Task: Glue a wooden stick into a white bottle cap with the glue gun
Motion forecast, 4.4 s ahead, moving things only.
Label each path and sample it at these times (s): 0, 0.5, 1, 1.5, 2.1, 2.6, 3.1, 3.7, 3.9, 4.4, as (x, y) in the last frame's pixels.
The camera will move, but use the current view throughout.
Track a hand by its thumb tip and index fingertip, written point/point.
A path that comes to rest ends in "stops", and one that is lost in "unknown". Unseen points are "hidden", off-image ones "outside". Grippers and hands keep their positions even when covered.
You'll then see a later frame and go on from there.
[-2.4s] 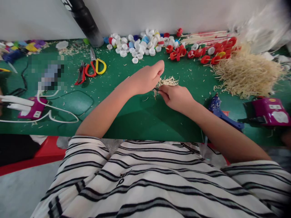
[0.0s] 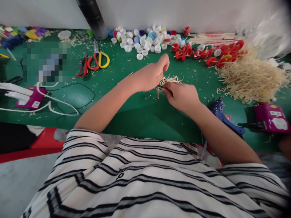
slim dark craft knife: (165, 88) (165, 89) (165, 90) (164, 91) (164, 92) (165, 89) (163, 92) (165, 92) (163, 92) (164, 98)
left hand: (163, 73)/(166, 73) (160, 72)/(165, 74) (161, 71)/(164, 76) (159, 71)/(163, 75) (160, 70)/(162, 76) (159, 71)/(163, 76) (160, 71)/(164, 75) (160, 71)/(164, 76) (159, 71)/(164, 76) (157, 72)/(161, 75)
right hand: (165, 89)/(163, 88) (164, 89)/(163, 89) (164, 90)/(163, 90) (164, 92)/(163, 92) (164, 93)/(164, 93) (164, 89)/(163, 89) (164, 92)/(164, 93) (165, 94)/(165, 94) (162, 92)/(162, 93) (163, 97)/(163, 97)

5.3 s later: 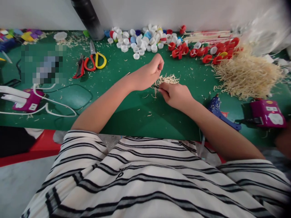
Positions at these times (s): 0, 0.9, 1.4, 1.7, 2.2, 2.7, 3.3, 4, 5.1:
slim dark craft knife: (161, 89) (161, 91) (162, 93) (162, 92) (162, 98) (161, 88) (162, 92) (164, 92) (162, 89)
right hand: (160, 90)/(159, 90) (158, 91)/(159, 92) (160, 93)/(161, 93) (160, 94)/(161, 94) (160, 98)/(160, 99) (160, 88)/(160, 89) (161, 92)/(161, 92) (162, 93)/(162, 93) (160, 91)/(161, 91)

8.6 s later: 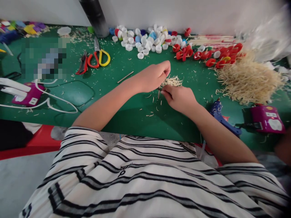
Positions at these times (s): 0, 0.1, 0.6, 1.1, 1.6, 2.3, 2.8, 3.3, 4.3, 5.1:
left hand: (164, 73)/(166, 80) (163, 73)/(167, 79) (161, 73)/(165, 79) (165, 73)/(168, 81) (164, 72)/(166, 79) (163, 76)/(165, 78) (163, 77)/(163, 77) stops
right hand: (163, 92)/(164, 93) (164, 89)/(164, 90) (164, 94)/(164, 94) (165, 95)/(165, 99) (163, 94)/(164, 95) (164, 91)/(163, 92) (164, 95)/(163, 97) (164, 93)/(163, 93) (164, 95)/(164, 98) (163, 92)/(163, 93)

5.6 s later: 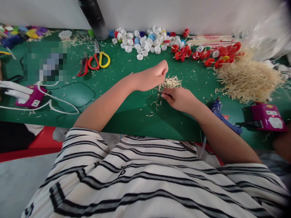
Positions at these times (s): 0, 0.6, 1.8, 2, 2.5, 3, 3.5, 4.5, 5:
left hand: (163, 79)/(161, 75) (162, 79)/(161, 75) (163, 79)/(162, 75) (162, 78)/(161, 74) (161, 76)/(163, 76) (160, 74)/(162, 77) (161, 75)/(163, 78) (163, 76)/(165, 78) (159, 77)/(161, 77)

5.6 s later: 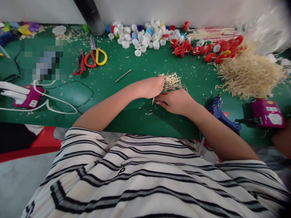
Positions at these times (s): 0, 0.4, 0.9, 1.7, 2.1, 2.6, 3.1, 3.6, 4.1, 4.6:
thin wooden stick: (154, 98) (156, 98) (158, 100) (150, 98) (152, 99) (152, 100) (145, 84) (150, 87) (149, 87) (153, 91)
slim dark craft knife: (161, 102) (164, 99) (163, 101) (164, 102) (161, 100) (162, 101) (162, 99) (171, 88) (166, 90) (165, 93)
left hand: (160, 87)/(159, 89) (160, 89)/(162, 89) (162, 90)/(165, 92) (150, 97)/(149, 99) (150, 97)/(150, 99) (151, 98)/(151, 99) (144, 78)/(141, 78) (149, 85)/(146, 84) (148, 88)/(148, 89) (153, 87)/(156, 91)
right hand: (159, 102)/(157, 102) (161, 99)/(160, 101) (163, 100)/(165, 103) (163, 101)/(163, 103) (166, 102)/(163, 103) (164, 101)/(164, 104) (166, 99)/(166, 101) (169, 89)/(170, 87) (168, 91)/(161, 88) (164, 93)/(163, 93)

